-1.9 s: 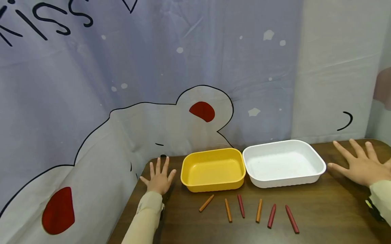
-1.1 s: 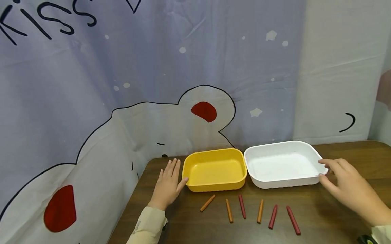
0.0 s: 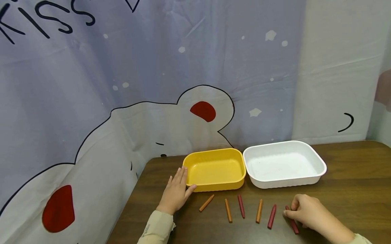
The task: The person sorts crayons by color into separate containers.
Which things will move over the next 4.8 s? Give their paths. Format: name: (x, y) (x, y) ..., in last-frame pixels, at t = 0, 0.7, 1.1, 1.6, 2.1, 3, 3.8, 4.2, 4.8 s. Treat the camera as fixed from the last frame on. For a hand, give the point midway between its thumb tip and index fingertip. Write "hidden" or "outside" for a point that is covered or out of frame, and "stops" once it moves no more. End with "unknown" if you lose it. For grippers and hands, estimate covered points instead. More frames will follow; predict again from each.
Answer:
red crayon: (292, 220) (290, 210) (291, 206) (294, 186) (299, 164) (297, 163) hidden hidden (297, 166)
right hand: (285, 209) (282, 203) (281, 195) (284, 177) (288, 157) (290, 161) (286, 157) (278, 170) (272, 199)

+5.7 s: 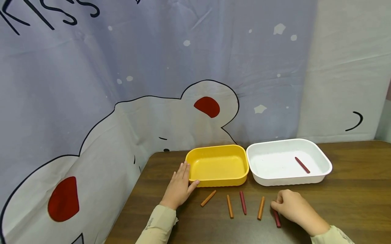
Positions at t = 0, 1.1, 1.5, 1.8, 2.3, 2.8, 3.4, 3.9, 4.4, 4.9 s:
red crayon: (276, 216) (275, 197) (285, 181) (291, 167) (293, 162) (294, 167) stops
right hand: (272, 203) (265, 187) (275, 173) (281, 159) (283, 156) (285, 161) (287, 160) (284, 159) (276, 167) (264, 183)

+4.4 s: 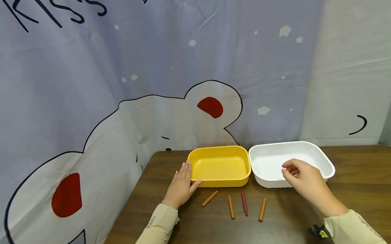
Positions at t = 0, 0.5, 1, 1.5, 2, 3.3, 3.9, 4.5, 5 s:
orange crayon: (263, 210) (263, 210) (263, 210) (262, 210) (263, 210) (257, 202) (253, 192) (243, 170) (240, 166)
right hand: (279, 169) (267, 185) (263, 197) (261, 201) (261, 202) (249, 190) (246, 181) (237, 160) (234, 157)

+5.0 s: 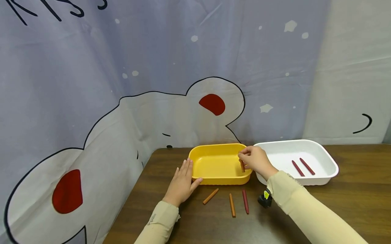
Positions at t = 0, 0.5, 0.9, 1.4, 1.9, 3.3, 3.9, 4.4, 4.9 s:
red crayon: (246, 202) (246, 202) (246, 202) (246, 202) (246, 202) (248, 196) (251, 200) (253, 188) (264, 174)
right hand: (235, 155) (238, 158) (236, 157) (239, 166) (241, 182) (245, 196) (244, 193) (245, 180) (256, 167)

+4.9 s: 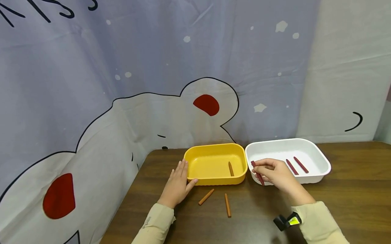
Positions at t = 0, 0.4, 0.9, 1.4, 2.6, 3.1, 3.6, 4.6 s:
red crayon: (258, 174) (271, 162) (283, 162) (277, 169) stops
right hand: (250, 167) (264, 156) (277, 156) (279, 157) (251, 161) (236, 175) (227, 190) (224, 199)

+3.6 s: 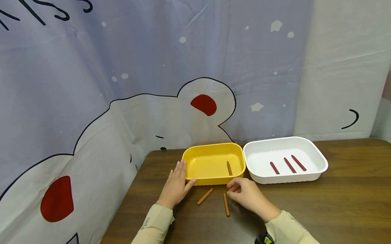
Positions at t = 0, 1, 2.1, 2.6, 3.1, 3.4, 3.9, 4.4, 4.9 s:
orange crayon: (226, 205) (226, 205) (224, 200) (218, 197) (220, 185) (222, 176) (220, 163) (215, 163) (205, 170)
right hand: (225, 190) (222, 199) (216, 193) (211, 187) (216, 176) (218, 168) (217, 156) (212, 157) (215, 159)

